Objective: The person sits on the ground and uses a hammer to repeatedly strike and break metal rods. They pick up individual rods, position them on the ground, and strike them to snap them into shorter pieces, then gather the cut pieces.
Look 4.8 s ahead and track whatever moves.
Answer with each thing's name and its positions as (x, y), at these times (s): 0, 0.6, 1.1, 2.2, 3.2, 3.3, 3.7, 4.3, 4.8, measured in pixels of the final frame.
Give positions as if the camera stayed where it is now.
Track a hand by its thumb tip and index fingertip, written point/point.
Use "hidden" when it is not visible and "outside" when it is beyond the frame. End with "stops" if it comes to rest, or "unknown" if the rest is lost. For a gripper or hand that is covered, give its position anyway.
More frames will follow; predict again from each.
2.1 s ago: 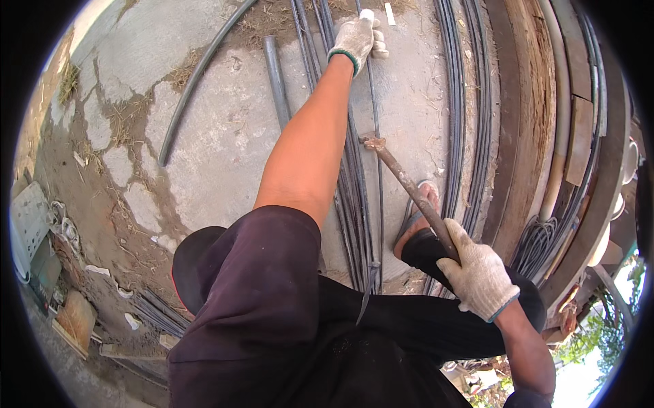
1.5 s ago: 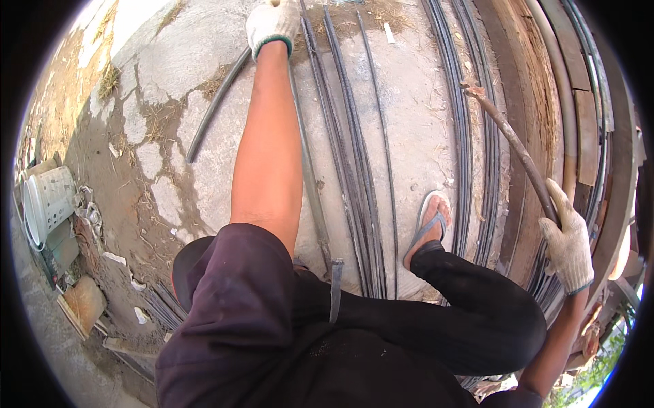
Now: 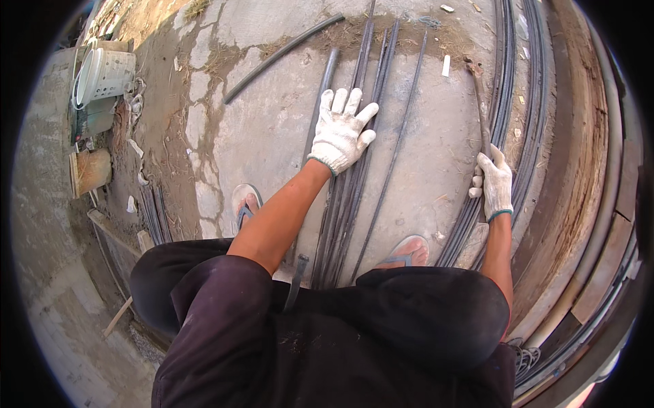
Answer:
rusty hammer-like rebar bending tool: (483, 122) (483, 132) (469, 129) outside outside outside outside outside (467, 31)
bunch of steel rods: (360, 173) (360, 177) (369, 115) stops
left hand: (371, 134)/(373, 105) (379, 154)/(384, 126) (374, 167)/(371, 137) (363, 131)/(349, 103) (375, 142)/(349, 108) (378, 139)/(352, 105) (379, 138)/(354, 103) (373, 139)/(347, 107) (374, 132)/(351, 101)
right hand: (482, 156)/(487, 146) (469, 170)/(485, 157) (464, 170)/(482, 156) outside outside outside outside outside (489, 61)/(491, 41)

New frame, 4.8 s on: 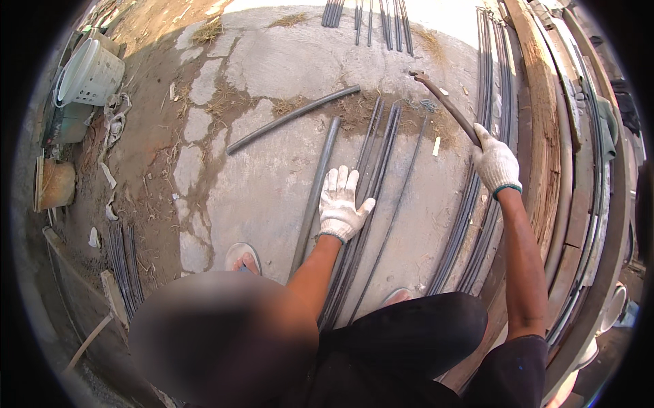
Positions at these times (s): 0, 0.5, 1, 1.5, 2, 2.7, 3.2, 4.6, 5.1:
rusty hammer-like rebar bending tool: (457, 115) (436, 175) (436, 175) (436, 175) (436, 175) (436, 175) (436, 175) (496, 221) (496, 177)
bunch of steel rods: (368, 204) (368, 204) (368, 204) (368, 204) (338, 293) (370, 259) (400, 180) stops
left hand: (370, 201)/(352, 172) (351, 210)/(351, 186) (352, 195)/(334, 190) (353, 211)/(338, 200) (345, 205)/(349, 191) (343, 214)/(337, 191) (365, 236)/(365, 207) (332, 172)/(313, 175) (416, 125)/(430, 83)
right hand: (476, 149)/(479, 130) (385, 253)/(383, 236) (422, 217)/(433, 198) (376, 243)/(370, 230) (359, 268)/(351, 258) (367, 265)/(368, 246) (381, 268)/(397, 247) (495, 263)/(502, 259) (522, 193)/(525, 183)

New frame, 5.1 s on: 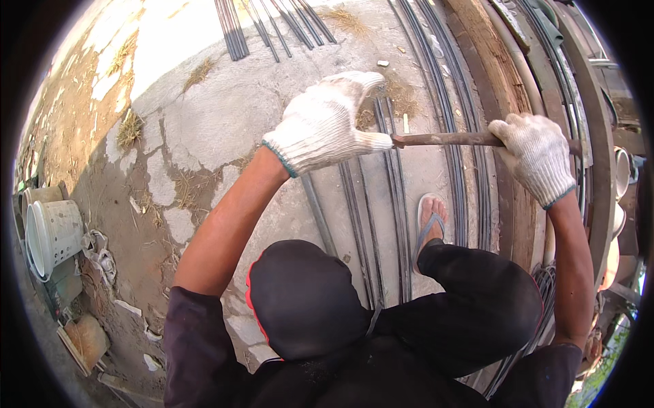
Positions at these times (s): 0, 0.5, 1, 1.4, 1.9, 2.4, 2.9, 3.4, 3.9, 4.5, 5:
rusty hammer-like rebar bending tool: (475, 139) (102, 158) (132, 191) (139, 197) (302, 39) (388, 49) (389, 47) (375, 10) (363, 22) (415, 69) (415, 60)
curved gray metal pipe: (256, 168) (256, 168) (258, 172) (269, 45) (425, 124) (461, 116) (463, 124) stops
thin steel rod: (405, 204) (405, 204) (405, 204) (405, 204) (405, 204) (405, 204) (395, 166) (398, 168) (411, 178) (416, 207) (411, 211)
left hand: (385, 133)/(376, 81) (99, 128)/(122, 125) (95, 170)/(113, 174) (89, 184)/(106, 182) outside (410, 43)/(400, 59) (411, 36)/(407, 55) (396, 8)/(396, 26) (385, 8)/(386, 31) (410, 16)/(407, 39) (429, 24)/(426, 39)
right hand: (504, 143)/(503, 132) (326, 132)/(319, 123) (250, 175)/(248, 174) (285, 54)/(282, 43) (430, 141)/(433, 123) (455, 134)/(462, 120) (380, 153)/(385, 155) (392, 146)/(395, 151) (404, 154)/(401, 158) (398, 154)/(398, 158) (395, 157)/(397, 158)

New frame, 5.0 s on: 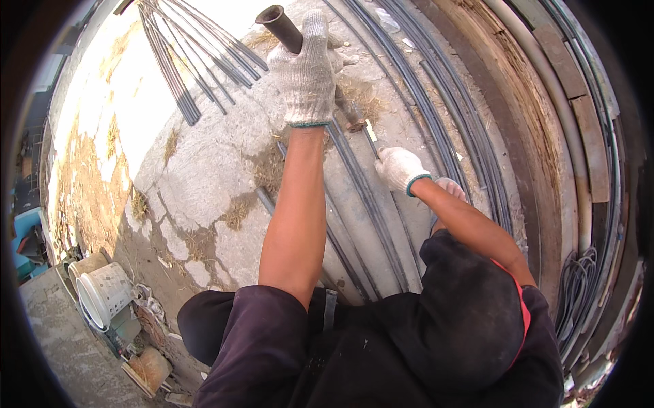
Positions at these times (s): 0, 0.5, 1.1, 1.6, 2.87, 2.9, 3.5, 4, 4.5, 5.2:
rusty hammer-like rebar bending tool: (322, 76) (334, 63) hidden hidden (373, 29) (370, 26) (336, 95) (363, 57) (323, 17) (319, 13)
curved gray metal pipe: (448, 107) (448, 107) hidden hidden (407, 41) (389, 42) (337, 52) (345, 63) (316, 24) (320, 37)
thin steel rod: (406, 226) (404, 220) (383, 160) stops
left hand: (315, 23)/(329, 40) outside outside outside outside outside (247, 82)/(206, 87) (288, 27)/(248, 36) outside outside/(330, 4)
right hand: (381, 166)/(386, 165) (376, 163)/(382, 163) (386, 158)/(397, 152) (392, 144)/(401, 150) outside outside outside (307, 4)/(315, 3) (289, 0)/outside (289, 4)/(297, 4)

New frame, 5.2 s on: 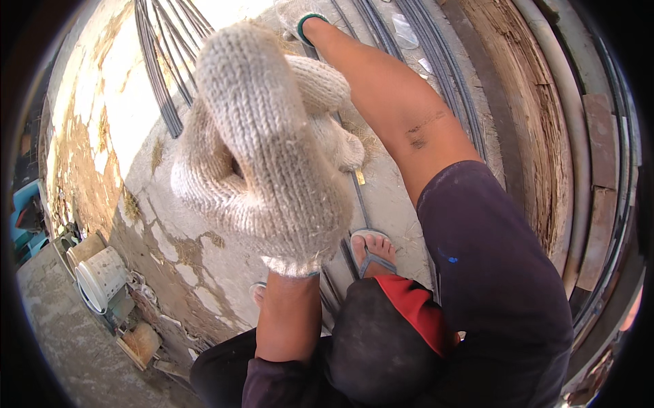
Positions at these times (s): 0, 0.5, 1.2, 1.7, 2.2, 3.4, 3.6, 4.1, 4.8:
rusty hammer-like rebar bending tool: (237, 168) (243, 149) (372, 145) (361, 166) (370, 141) hidden hidden hidden (362, 231)
curved gray metal pipe: (311, 51) (315, 63) (322, 80) (331, 77) (328, 34) (439, 151) (468, 197) (446, 239) hidden
left hand: (204, 96)/(276, 91) (270, 70)/(278, 59) (186, 108)/(249, 92) (302, 120)/(313, 99) (406, 53)/(398, 91) (452, 10)/(430, 36) (488, 28)/(458, 44) (522, 28)/(455, 27) (484, 316)/(463, 281)
right hand: (278, 2)/(289, 1) outside outside outside outside outside (588, 60)/(537, 36) (496, 320)/(479, 306) unknown

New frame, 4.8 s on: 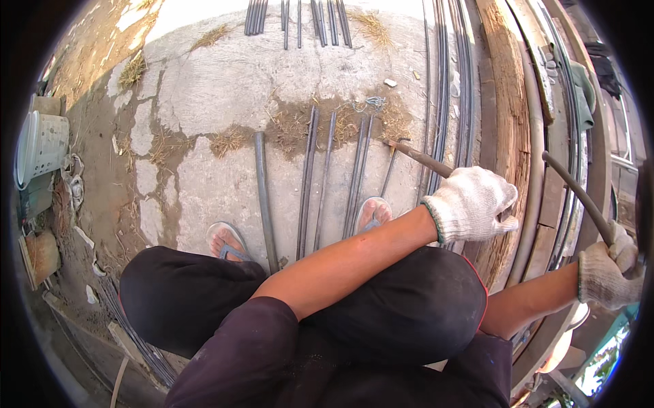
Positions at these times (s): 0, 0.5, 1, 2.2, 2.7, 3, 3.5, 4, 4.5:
rusty hammer-like rebar bending tool: (434, 165) (414, 145) (404, 109) (439, 143) (446, 107) (433, 93) (413, 97) (390, 40) (393, 48)
curved gray metal pipe: (588, 202) (550, 322) (501, 257) (434, 249) (434, 249) (434, 249) (434, 249) hidden hidden
thin steel rod: (387, 178) (387, 178) (387, 178) (414, 186) (447, 202) hidden hidden hidden hidden
thin steel rod: hidden hidden hidden hidden hidden hidden hidden (353, 202) (365, 210)
left hand: (512, 226)/(495, 210) (484, 193)/(464, 188) (433, 53)/(423, 76) (411, 51)/(419, 66) (450, 52)/(445, 71) (434, 24)/(425, 39) (402, 3)/(397, 47) (429, 34)/(431, 53) (424, 60)/(424, 47)

